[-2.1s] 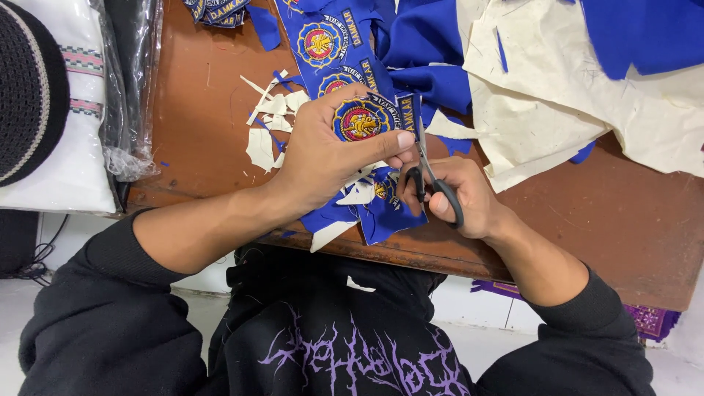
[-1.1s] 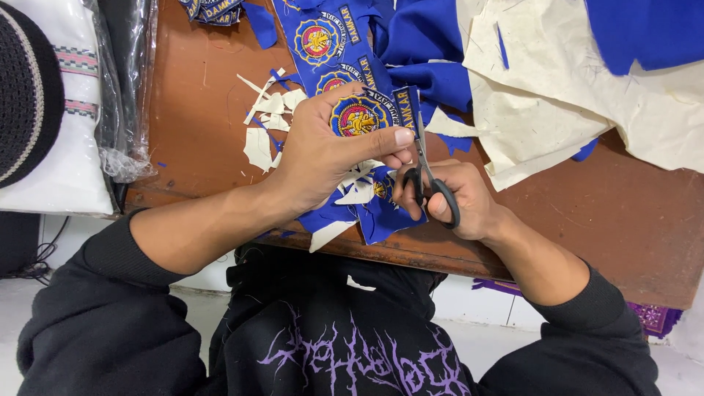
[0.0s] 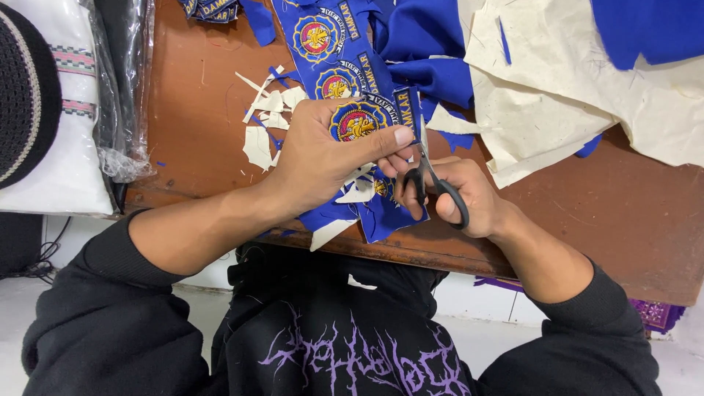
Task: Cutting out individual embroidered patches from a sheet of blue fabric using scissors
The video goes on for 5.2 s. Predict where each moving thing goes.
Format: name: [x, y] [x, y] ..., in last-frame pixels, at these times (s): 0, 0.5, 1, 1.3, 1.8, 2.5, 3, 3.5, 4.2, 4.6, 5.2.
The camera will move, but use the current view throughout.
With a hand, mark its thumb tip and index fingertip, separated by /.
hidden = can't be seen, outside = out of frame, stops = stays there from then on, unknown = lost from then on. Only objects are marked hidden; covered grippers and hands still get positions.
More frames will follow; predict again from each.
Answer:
single embroidered DAMKAR patch: [370, 120] [367, 124] [368, 122] [367, 122] [367, 122] [368, 131] [371, 139] stops
left hand: [409, 129]/[408, 147] [409, 127]/[400, 153] [410, 131]/[409, 145] [407, 127]/[409, 143] [408, 127]/[407, 142] [399, 121]/[372, 131] [403, 128]/[400, 134] [404, 128]/[402, 130] [406, 129]/[398, 140] stops
right hand: [441, 203]/[422, 215] [419, 203]/[426, 204] [428, 201]/[421, 206] [430, 205]/[423, 207] [427, 203]/[423, 211] [414, 204]/[424, 205] [451, 207]/[437, 226] [446, 202]/[435, 222] [439, 207]/[434, 217] stops

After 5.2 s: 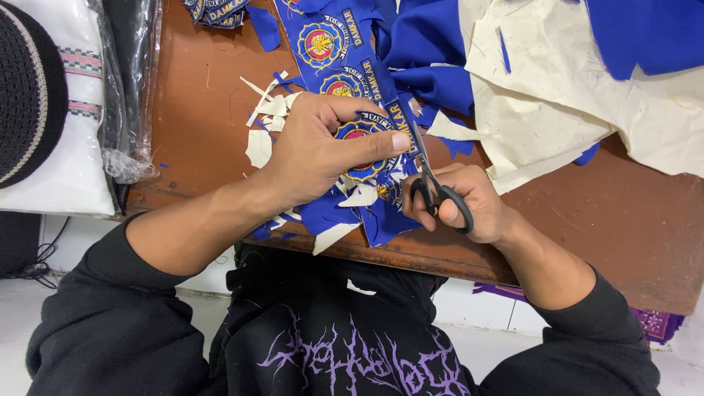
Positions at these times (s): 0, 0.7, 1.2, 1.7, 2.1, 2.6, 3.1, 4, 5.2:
single embroidered DAMKAR patch: [371, 142] [373, 148] [372, 146] [371, 143] [372, 148] [372, 148] [373, 151] [372, 148] [375, 160]
left hand: [409, 136]/[404, 145] [411, 142]/[410, 149] [412, 141]/[410, 150] [407, 134]/[392, 153] [410, 138]/[387, 161] [408, 137]/[391, 159] [409, 139]/[393, 159] [405, 135]/[387, 141] [407, 142]/[401, 147]

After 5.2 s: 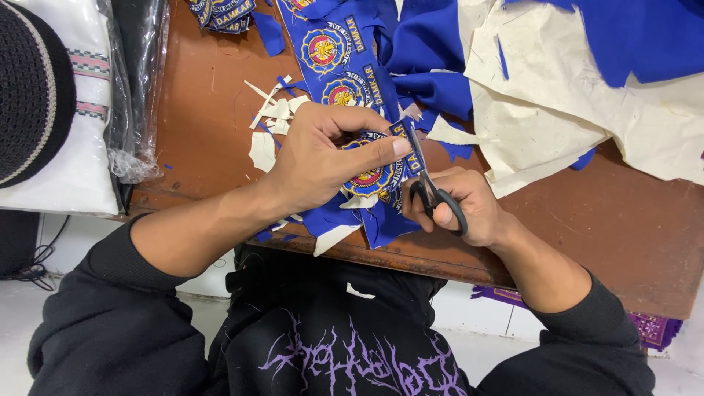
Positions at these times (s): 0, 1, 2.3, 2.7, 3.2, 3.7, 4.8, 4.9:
single embroidered DAMKAR patch: [376, 162] [376, 163] [376, 164] [377, 165] [376, 165] [377, 164] [380, 176] [381, 177]
left hand: [408, 144]/[402, 149] [409, 145]/[405, 151] [405, 142]/[399, 147] [404, 138]/[398, 147] [405, 142]/[401, 149] [407, 140]/[396, 151] [403, 144]/[395, 158] [406, 145]/[392, 161]

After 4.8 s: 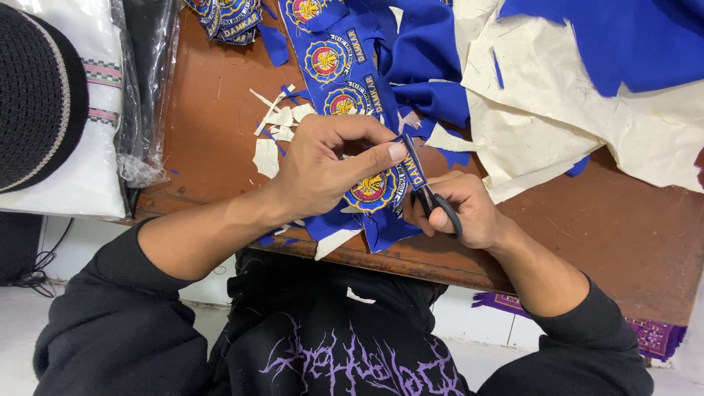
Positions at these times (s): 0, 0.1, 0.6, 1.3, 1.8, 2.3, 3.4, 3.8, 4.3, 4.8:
black-handled scissors: [425, 186] [425, 186] [425, 187] [423, 187] [423, 187] [424, 187] [468, 116] [474, 81] [464, 81] [450, 93]
single embroidered DAMKAR patch: [380, 179] [380, 181] [380, 180] [377, 176] [377, 179] [381, 182] [377, 140] [388, 153] [416, 145] [406, 127]
left hand: [401, 149]/[394, 163] [404, 150]/[391, 165] [402, 150]/[392, 165] [397, 143]/[402, 147] [395, 143]/[405, 146] [397, 148]/[406, 152] [387, 134]/[397, 111] [400, 144]/[410, 130] [413, 155]/[406, 123] [399, 123]/[390, 115]
right hand: [432, 219]/[432, 234] [431, 218]/[432, 234] [431, 220]/[432, 233] [422, 217]/[421, 233] [424, 214]/[423, 234] [422, 215]/[422, 233] [457, 138]/[419, 146] [463, 138]/[474, 130] [422, 150]/[462, 130] [429, 134]/[462, 122]

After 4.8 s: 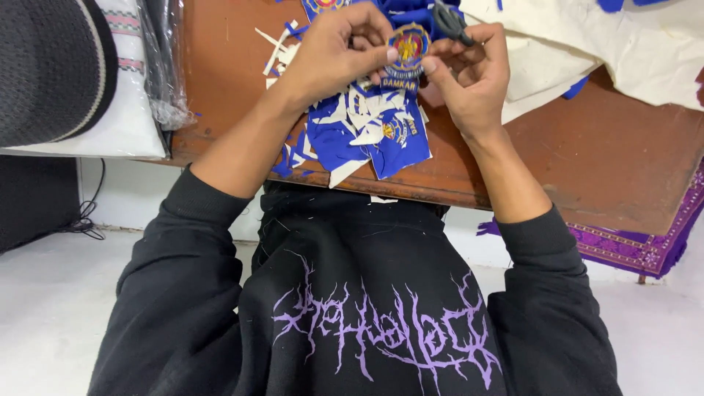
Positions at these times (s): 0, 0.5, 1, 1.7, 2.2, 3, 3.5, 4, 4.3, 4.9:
black-handled scissors: [447, 20] [452, 8] [460, 10] [455, 22] [479, 12] [421, 11] outside outside outside outside
single embroidered DAMKAR patch: [406, 56] [406, 64] [401, 53] outside outside stops
blue fabric strip of embroidered patches: [328, 4] [328, 4] [328, 4] [328, 4] [328, 4] [328, 4] outside outside outside outside
left hand: [400, 53]/[391, 46] [401, 44]/[391, 44] [395, 35]/[396, 28] outside [329, 14]/[322, 18] [380, 120]/[387, 113] [361, 72]/[376, 74] [402, 8]/[405, 22] [429, 13]/outside outside
right hand: [427, 62]/[457, 48] [435, 51]/[465, 42] [482, 34]/[470, 39] [459, 43]/[458, 59] [454, 42]/[446, 39] [390, 33]/[418, 34] outside unknown

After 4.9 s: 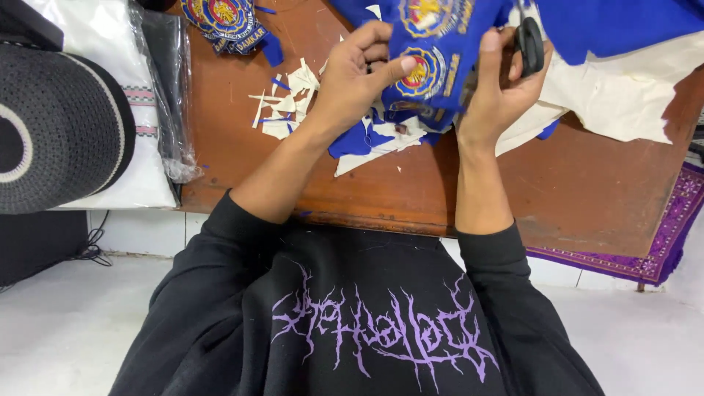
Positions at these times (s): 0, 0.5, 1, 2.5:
black-handled scissors: [528, 35] [471, 52] hidden [456, 31]
blue fabric strip of embroidered patches: [435, 38] [420, 23] [478, 50] outside
left hand: [414, 63]/[406, 48] [418, 64]/[409, 21] [419, 95]/[438, 83] [363, 8]/outside
right hand: [494, 38]/[510, 40] [443, 57]/[471, 86] [537, 73]/[492, 20] [419, 55]/[413, 43]

